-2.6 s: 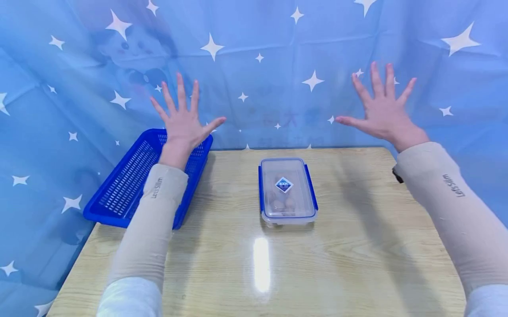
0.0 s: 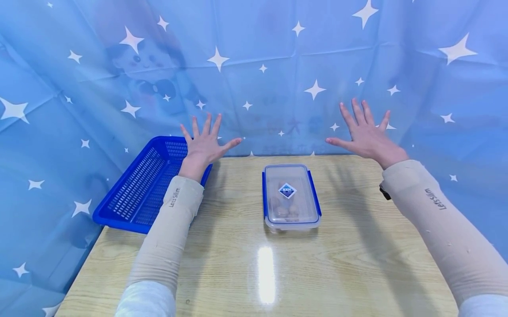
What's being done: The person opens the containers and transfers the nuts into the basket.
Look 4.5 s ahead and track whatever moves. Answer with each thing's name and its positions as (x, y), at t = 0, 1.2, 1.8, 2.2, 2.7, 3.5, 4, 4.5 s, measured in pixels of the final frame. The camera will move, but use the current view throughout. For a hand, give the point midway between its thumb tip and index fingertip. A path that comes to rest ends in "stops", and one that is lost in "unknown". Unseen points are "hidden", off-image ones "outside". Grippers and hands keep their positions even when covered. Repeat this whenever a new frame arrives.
left hand: (236, 125) (251, 134) (261, 143) (266, 154) (270, 166) (277, 187) (277, 190) unknown
right hand: (342, 120) (340, 130) (333, 143) (330, 152) (326, 162) (317, 176) (316, 180) (316, 183)

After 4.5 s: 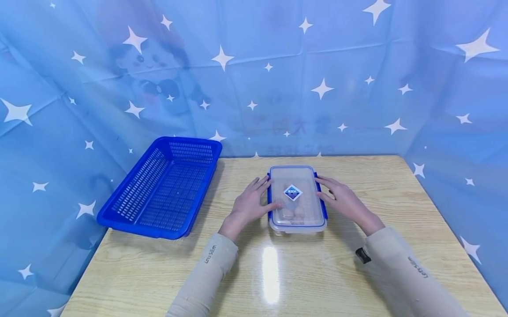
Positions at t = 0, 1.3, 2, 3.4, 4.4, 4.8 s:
right hand: (323, 185) (325, 185) (325, 188) (332, 189) (327, 201) (321, 202)

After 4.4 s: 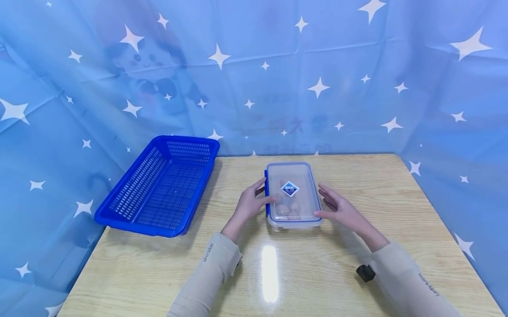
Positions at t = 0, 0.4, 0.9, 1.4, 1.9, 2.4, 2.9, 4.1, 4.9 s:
clear plastic lid with blue seal: (292, 192) (292, 192) (292, 192) (290, 192) (290, 192) (288, 192) (288, 192) (288, 189) (290, 178)
left hand: (277, 186) (274, 187) (272, 187) (263, 189) (269, 190) (270, 191) (270, 191) (270, 187) (272, 176)
right hand: (324, 199) (318, 200) (318, 200) (316, 201) (317, 194) (318, 192) (318, 192) (319, 189) (323, 179)

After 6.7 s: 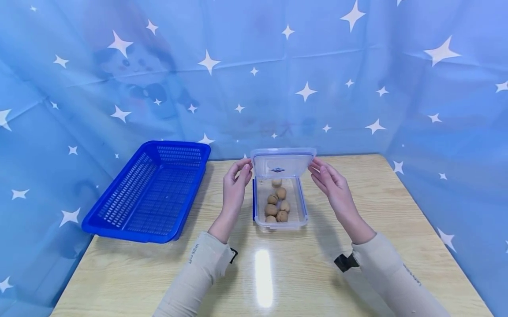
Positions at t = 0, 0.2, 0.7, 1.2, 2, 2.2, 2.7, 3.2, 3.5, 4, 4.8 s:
clear plastic lid with blue seal: (283, 163) (284, 166) (286, 168) (285, 169) (293, 172) (297, 172) (311, 173) (328, 179) (342, 186) (352, 197) (350, 206)
left hand: (255, 163) (257, 165) (262, 169) (262, 174) (270, 178) (274, 179) (290, 179) (310, 187) (327, 198) (341, 210) (340, 216)
right hand: (324, 162) (324, 167) (324, 172) (322, 174) (329, 176) (333, 177) (347, 179) (364, 184) (380, 189) (388, 198) (382, 206)

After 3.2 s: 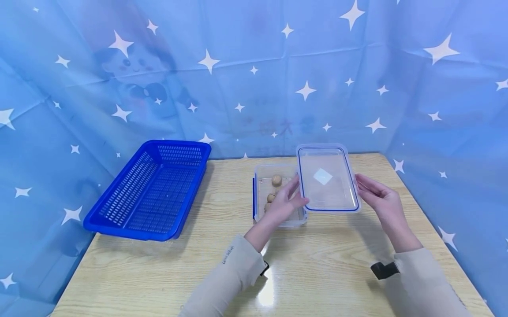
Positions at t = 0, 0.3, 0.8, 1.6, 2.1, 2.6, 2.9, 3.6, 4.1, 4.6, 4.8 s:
clear plastic lid with blue seal: (327, 178) (341, 184) (351, 196) (349, 205) stops
left hand: (310, 186) (326, 196) (340, 209) (340, 215) (341, 212) (345, 204) (340, 196) (318, 183) (307, 184) (303, 189) (300, 193)
right hand: (364, 183) (379, 188) (387, 197) (381, 205) (380, 204) (382, 198) (376, 193) (350, 188) (332, 187) (317, 196) (311, 202)

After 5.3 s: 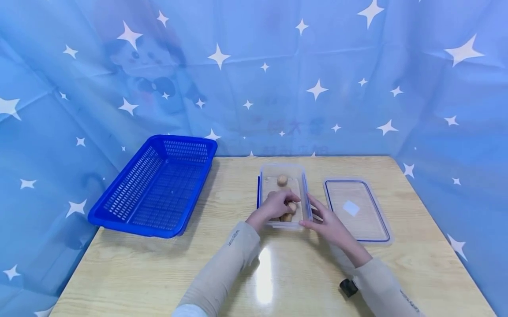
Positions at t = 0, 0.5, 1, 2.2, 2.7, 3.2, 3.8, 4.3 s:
light brown walnut: (291, 207) (297, 213) (297, 210) (299, 200) (294, 186) (285, 165) (266, 146) (229, 126)
left hand: (303, 206) (304, 212) (305, 209) (307, 197) (301, 184) (290, 164) (271, 143) (234, 125)

